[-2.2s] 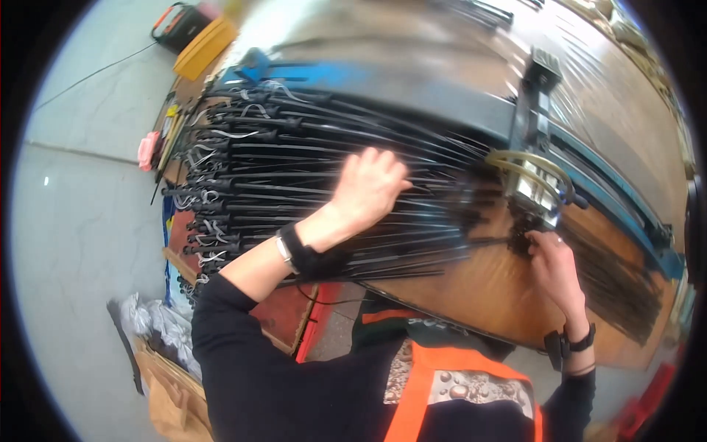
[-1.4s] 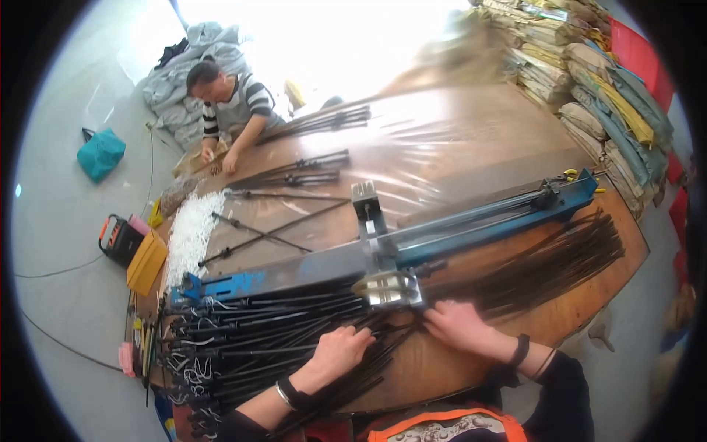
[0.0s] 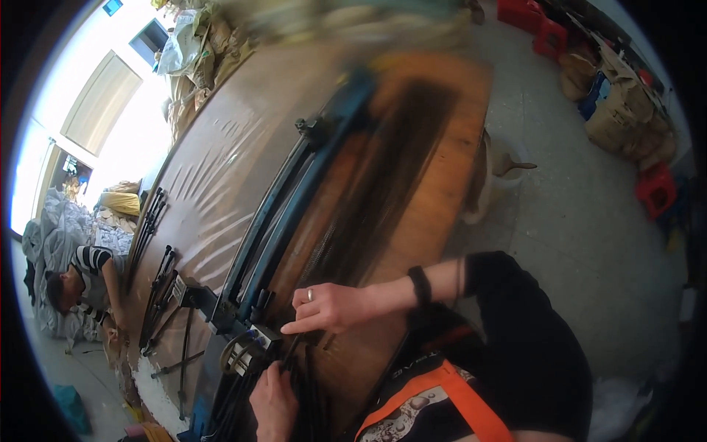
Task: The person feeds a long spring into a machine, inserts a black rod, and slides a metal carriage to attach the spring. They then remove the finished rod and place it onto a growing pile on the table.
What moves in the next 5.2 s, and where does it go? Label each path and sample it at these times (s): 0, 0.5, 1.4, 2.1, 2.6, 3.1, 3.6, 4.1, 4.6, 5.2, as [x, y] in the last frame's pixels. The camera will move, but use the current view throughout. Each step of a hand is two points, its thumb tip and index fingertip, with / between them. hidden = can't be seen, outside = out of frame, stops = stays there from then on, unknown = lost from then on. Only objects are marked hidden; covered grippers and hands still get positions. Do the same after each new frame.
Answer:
black umbrella rod: [268, 398] [211, 340] [208, 366] [222, 385] [192, 412] [198, 408] [216, 360] [211, 363] [215, 356] [213, 352]
long thin spring: [348, 260] [310, 222] [286, 254] [242, 286] [175, 322] [177, 319] [248, 254] [251, 254] [229, 290] hidden
left hand: [282, 373]/[282, 370] [240, 322]/[240, 305] [229, 330]/[225, 312] [209, 373]/[198, 358] [181, 414]/[171, 408] [189, 411]/[180, 406] [211, 345]/[209, 343] [215, 334]/[210, 338] stops
right hand: [307, 335]/[290, 329] [310, 250]/[292, 222] [291, 261]/[280, 250] [248, 273]/[237, 264] [197, 314]/[195, 311] [209, 326]/[207, 323] [259, 219]/[256, 219] [262, 217]/[263, 215] [278, 270]/[259, 272] [286, 292]/[279, 286]

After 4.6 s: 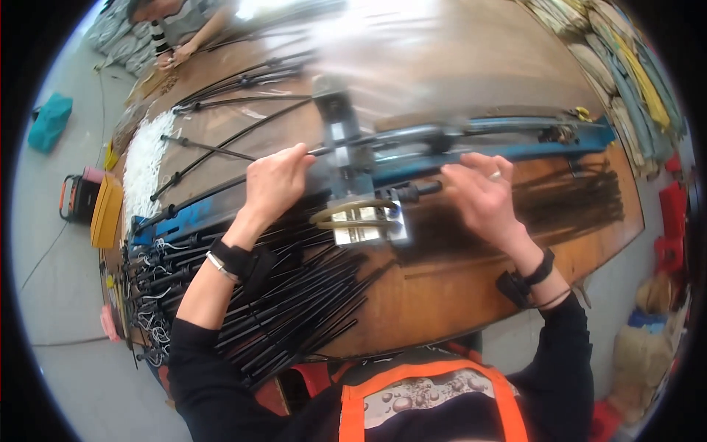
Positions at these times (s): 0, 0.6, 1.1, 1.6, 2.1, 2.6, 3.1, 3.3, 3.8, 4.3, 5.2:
black umbrella rod: [263, 173] [265, 167] [235, 138] stops
black umbrella rod: hidden hidden hidden [258, 307] [289, 302] [370, 175] [348, 182] [274, 192] [270, 217] [230, 210] [169, 219]
long thin spring: hidden hidden hidden [490, 230] [483, 251] [530, 197] [505, 199] [485, 195] [474, 197] [432, 157] [276, 104]
left hand: [313, 158]/[300, 163] [312, 157]/[303, 157] [270, 231]/[259, 230] [323, 286]/[317, 281] [336, 299]/[345, 281] [394, 188]/[417, 171] [394, 183]/[416, 168] [350, 191]/[369, 175] [315, 217]/[329, 199] [264, 199]/[273, 181] [175, 216]/[170, 200]
right hand: [459, 183]/[450, 166] [436, 203]/[436, 192] [432, 264]/[426, 259] [429, 245]/[426, 247] [416, 276]/[393, 258] [510, 187]/[519, 156] [488, 185]/[505, 155] [479, 194]/[483, 174] [452, 195]/[455, 179] [468, 166]/[468, 151] [325, 142]/[326, 138]

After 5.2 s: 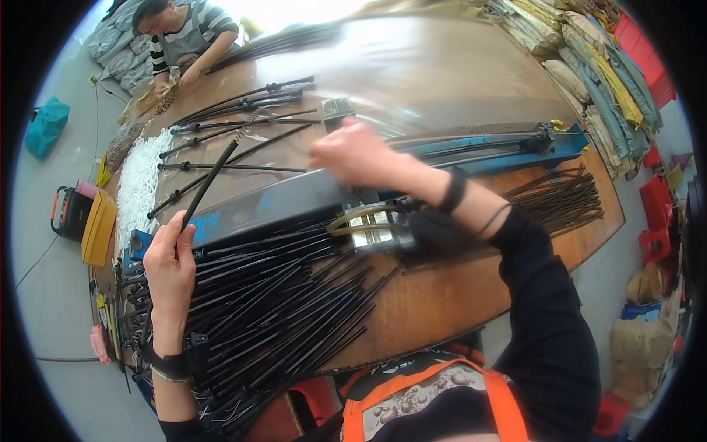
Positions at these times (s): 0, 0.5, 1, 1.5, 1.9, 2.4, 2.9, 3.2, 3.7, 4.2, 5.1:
black umbrella rod: [180, 229] [246, 195] [236, 201] [260, 188] [263, 196] [228, 172] hidden hidden hidden [220, 145] hidden
black umbrella rod: hidden hidden hidden hidden hidden hidden hidden [218, 303] [221, 331] [260, 307] hidden
long thin spring: [285, 124] [418, 152] [408, 151] [379, 153] hidden hidden hidden hidden hidden hidden hidden
left hand: [186, 226]/[182, 210] [322, 176]/[316, 173] [316, 176]/[306, 178] [306, 174]/[296, 179] [307, 177]/[296, 181] [273, 162]/[264, 160] [258, 286]/[251, 284] [256, 290]/[250, 288] [245, 336]/[245, 331] [335, 303]/[352, 283] [390, 281]/[397, 269]
right hand: [330, 160]/[331, 157] [468, 144]/[472, 144] [454, 144]/[458, 146] [444, 194]/[435, 177] [425, 214]/[423, 201] [422, 281]/[418, 274] [415, 270]/[408, 268] [418, 273]/[417, 271] [415, 273]/[413, 268] [397, 286]/[394, 277] [399, 286]/[398, 277]

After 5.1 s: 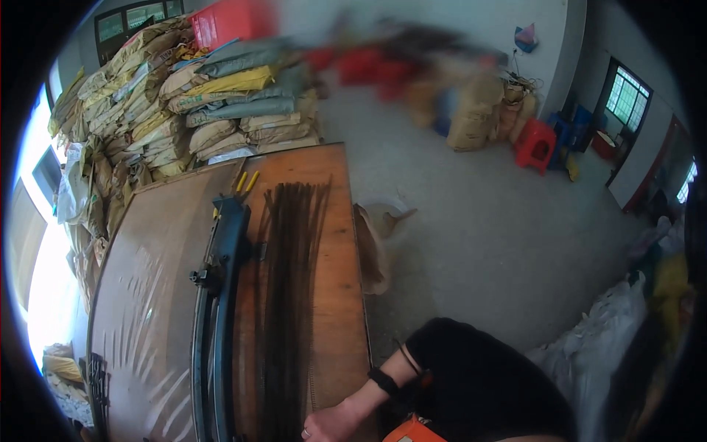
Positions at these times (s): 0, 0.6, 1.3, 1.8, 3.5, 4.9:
long thin spring: [313, 343] [310, 349] [269, 335] [248, 372] [247, 407] [185, 424]
right hand: outside outside [264, 367]/[243, 347] [236, 386]/[210, 376] [254, 425]/[241, 416] [197, 409]/[198, 410]

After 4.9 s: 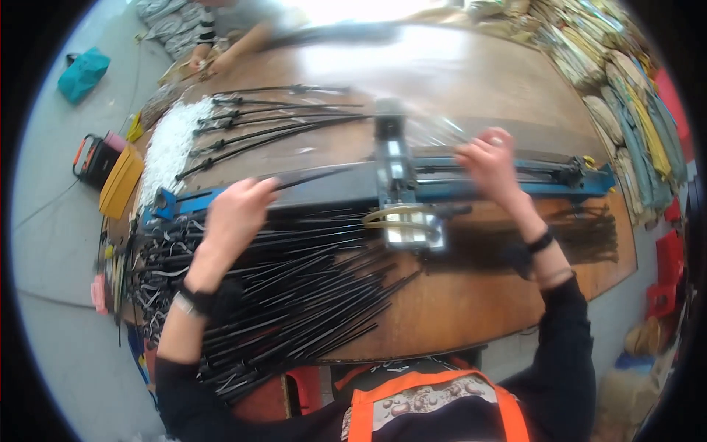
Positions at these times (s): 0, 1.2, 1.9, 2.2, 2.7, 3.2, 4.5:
black umbrella rod: [241, 196] [310, 165] [269, 141] [270, 134] [271, 122] [273, 109] hidden
black umbrella rod: hidden hidden hidden hidden [242, 276] [292, 288] [426, 166]
long thin spring: hidden hidden hidden hidden hidden [518, 271] [541, 207]
left hand: [272, 195]/[274, 184] [349, 163]/[339, 165] [308, 144]/[308, 136] [284, 233]/[273, 231] [289, 267]/[279, 266] [382, 289]/[372, 282] [434, 180]/[466, 172]
right hand: [462, 156]/[462, 157] [476, 214]/[472, 196] [444, 274]/[443, 267] [451, 274]/[441, 263] [446, 269]/[441, 262] [440, 276]/[436, 266] [523, 209]/[539, 184]

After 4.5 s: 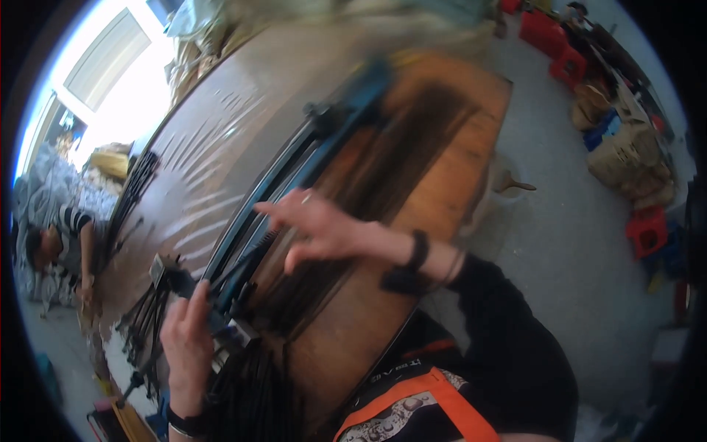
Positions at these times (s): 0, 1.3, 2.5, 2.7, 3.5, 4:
black umbrella rod: [186, 318] [165, 391] [190, 338] [193, 334] [155, 340] [149, 319]
long thin spring: [289, 221] [145, 300] [223, 246] [211, 267] hidden hidden
left hand: [205, 310]/[210, 283] [153, 402]/[145, 396] [187, 320]/[187, 326] [187, 317]/[186, 325] [164, 333]/[162, 337] [237, 366]/[228, 366]
right hand: [277, 244]/[261, 214] [179, 321]/[177, 317] [250, 211]/[238, 211] [265, 268]/[245, 267] [310, 332]/[296, 330] [301, 327]/[287, 326]

